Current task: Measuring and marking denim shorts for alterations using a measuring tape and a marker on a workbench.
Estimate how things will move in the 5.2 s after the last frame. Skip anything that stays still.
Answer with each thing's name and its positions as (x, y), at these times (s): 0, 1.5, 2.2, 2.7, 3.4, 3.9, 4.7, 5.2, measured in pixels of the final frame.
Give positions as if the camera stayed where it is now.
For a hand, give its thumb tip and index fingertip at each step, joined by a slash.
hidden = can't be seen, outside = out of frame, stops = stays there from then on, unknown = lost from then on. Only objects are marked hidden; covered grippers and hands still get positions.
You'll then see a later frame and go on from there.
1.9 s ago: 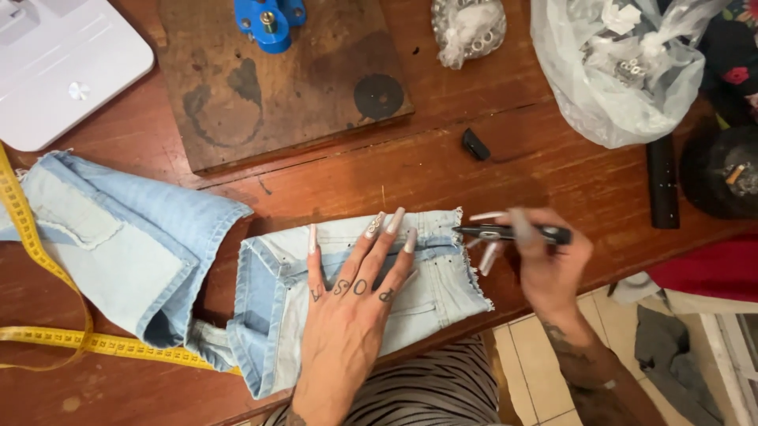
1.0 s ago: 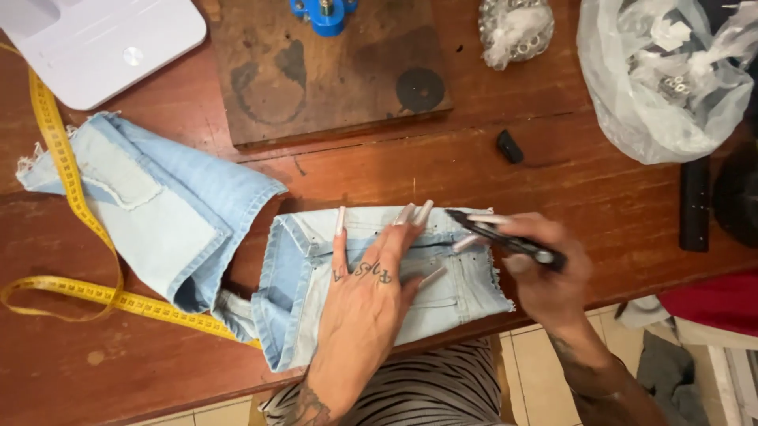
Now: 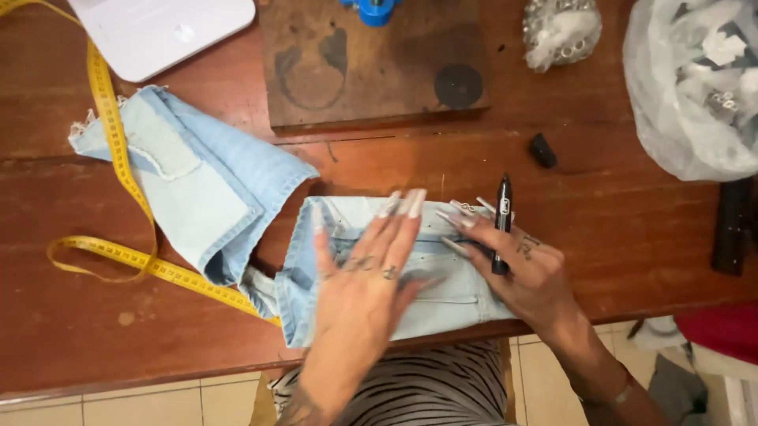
light blue denim shorts: (272, 291) (298, 268) (292, 263) (318, 248) (216, 256) (5, 187) (259, 234) (259, 221)
black marker: (502, 225) (503, 231) (527, 223) (675, 221) (460, 229) (325, 298) (587, 281) (484, 233)
left hand: (427, 283)/(413, 212) (340, 286)/(282, 184) (337, 282)/(290, 178) (350, 325)/(342, 248) (208, 236)/(139, 171) outside (324, 342)/(363, 296) (336, 267)/(359, 231)
right hand: (462, 251)/(464, 224) (470, 254)/(474, 227) (479, 293)/(495, 214) (612, 223)/(639, 214) (422, 294)/(420, 245) (327, 327)/(290, 301) (526, 287)/(552, 267) (466, 260)/(451, 238)

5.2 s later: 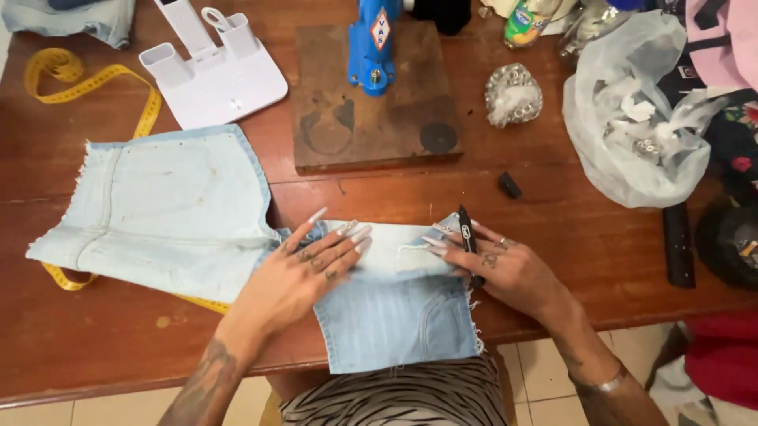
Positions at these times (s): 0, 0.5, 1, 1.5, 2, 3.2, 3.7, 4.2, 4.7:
light blue denim shorts: (284, 239) (293, 138) (327, 183) (323, 178) stops
black marker: (469, 244) (588, 117) (528, 287) (561, 256) (555, 282) (540, 276) (534, 268) (542, 268) (546, 271)
yellow measuring tape: (69, 284) (69, 284) (69, 284) (69, 284) (87, 324) (339, 263) (331, 269) (292, 254) (237, 278)
left hand: (348, 273)/(367, 240) (306, 76)/(331, 40) (371, 318)/(384, 270) (277, 350)/(284, 274) (208, 401)/(214, 358) (449, 331)/(457, 298) (453, 328)/(455, 301) (317, 324)/(330, 279) (251, 347)/(274, 299)
right hand: (456, 268)/(442, 248) (539, 99)/(546, 76) (492, 312)/(485, 285) (504, 283)/(507, 250) (503, 302)/(516, 280) (488, 293)/(510, 265) (478, 292)/(504, 255) (476, 295)/(507, 262) (478, 296)/(513, 265)

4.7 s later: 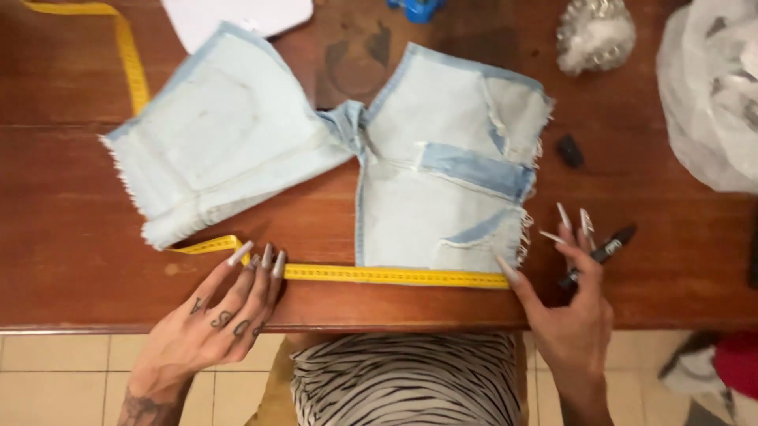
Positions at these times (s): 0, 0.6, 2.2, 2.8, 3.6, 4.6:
light blue denim shorts: (348, 125) (348, 125) (324, 122) (346, 168) hidden (330, 151)
yellow measuring tape: (231, 244) (168, 280) (167, 272) (229, 278) (178, 283) (274, 247)
left hand: (256, 310)/(282, 260) (50, 171)/(21, 173) outside (187, 54)/(161, 57) unknown
right hand: (511, 276)/(557, 245) (510, 275)/(558, 242) (510, 277)/(553, 243) (511, 277)/(555, 244) (512, 276)/(554, 241) (513, 271)/(569, 235)

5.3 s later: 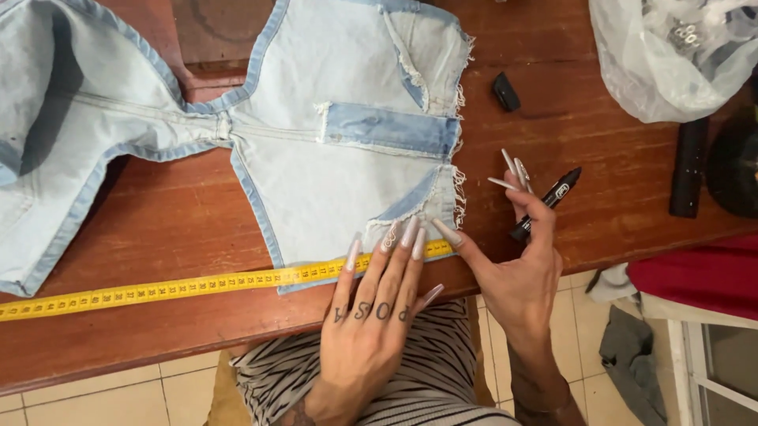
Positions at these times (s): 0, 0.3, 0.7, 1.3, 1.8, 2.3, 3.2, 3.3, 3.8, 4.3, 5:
black marker: (546, 205) (546, 206) (555, 210) (502, 229) (492, 228) (495, 282) (486, 270) (538, 271) (478, 234) (460, 233) (469, 246)
yellow measuring tape: (148, 291) (149, 294) (145, 295) (135, 295) (137, 294) (126, 298) (122, 294) (115, 299) (110, 297) stops
left hand: (434, 292)/(419, 252) (437, 294)/(420, 257) (437, 294)/(420, 260) (432, 293)/(417, 259) (434, 290)/(416, 258) (426, 293)/(415, 259) (395, 302)/(380, 265) (397, 301)/(381, 265) (400, 301)/(382, 267) (396, 301)/(383, 265) (410, 293)/(382, 264)
right hand: (449, 232)/(506, 190) (454, 235)/(508, 192) (478, 235)/(526, 196) (495, 210)/(491, 223) (482, 216)/(481, 227) (462, 290)/(459, 253) (461, 277)/(468, 255) (518, 277)/(521, 239) (479, 213)/(468, 229) (455, 216)/(452, 228) (459, 228)/(461, 241)

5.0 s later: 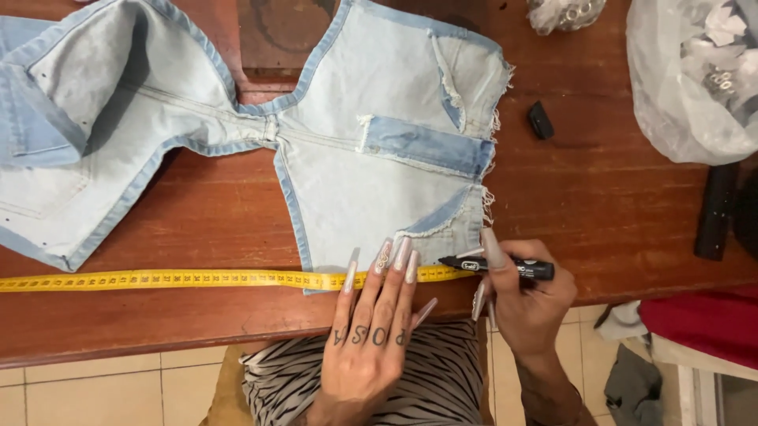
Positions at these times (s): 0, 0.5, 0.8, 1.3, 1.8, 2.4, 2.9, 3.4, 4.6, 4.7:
black marker: (497, 265) (485, 289) (481, 283) (480, 283) (522, 281) (498, 253) (518, 256) (468, 284) (547, 268) (573, 265)
left hand: (435, 306)/(412, 274) (433, 302)/(409, 275) (424, 301)/(409, 274) (424, 310)/(420, 273) (443, 305)/(415, 271) (441, 304)/(419, 268) (440, 303)/(419, 268) (414, 314)/(407, 281) (391, 308)/(379, 280) (389, 310)/(379, 280)
right hand: (490, 247)/(489, 260) (454, 320)/(459, 278) (455, 302)/(456, 269) (445, 302)/(451, 269) (506, 293)/(517, 249) (498, 236)/(482, 247) (509, 256)/(499, 245) (438, 303)/(449, 271) (541, 277)/(542, 237) (588, 275)/(581, 216)

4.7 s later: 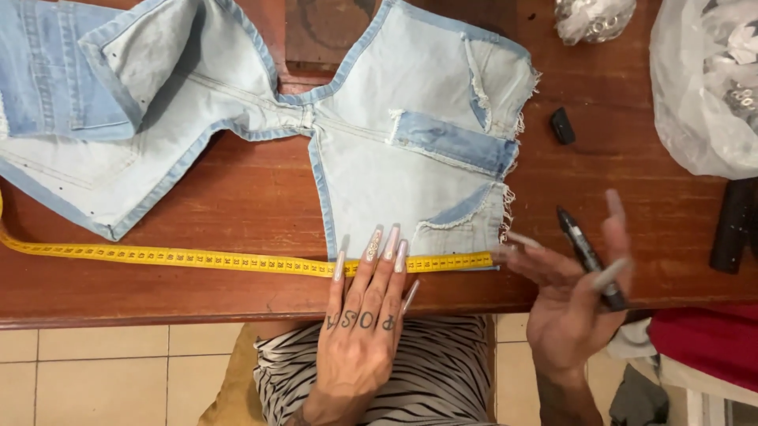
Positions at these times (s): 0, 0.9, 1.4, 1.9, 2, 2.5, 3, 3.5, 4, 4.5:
black marker: (591, 259) (486, 248) (476, 244) (506, 277) (466, 290) (442, 297) (547, 269) (466, 240) (468, 261) (438, 244)
left hand: (408, 296)/(401, 266) (413, 293)/(404, 262) (414, 296)/(403, 266) (407, 299)/(400, 268) (401, 303)/(399, 269) (385, 309)/(375, 270) (388, 303)/(377, 273) (382, 302)/(378, 272) stops
right hand: (606, 267)/(600, 213) (481, 239)/(478, 240) (464, 235)/(463, 242) (492, 283)/(492, 259) (450, 300)/(446, 281) (415, 301)/(411, 277) (534, 269)/(528, 252) (461, 223)/(452, 234) (459, 246)/(456, 254) (429, 239)/(430, 239)

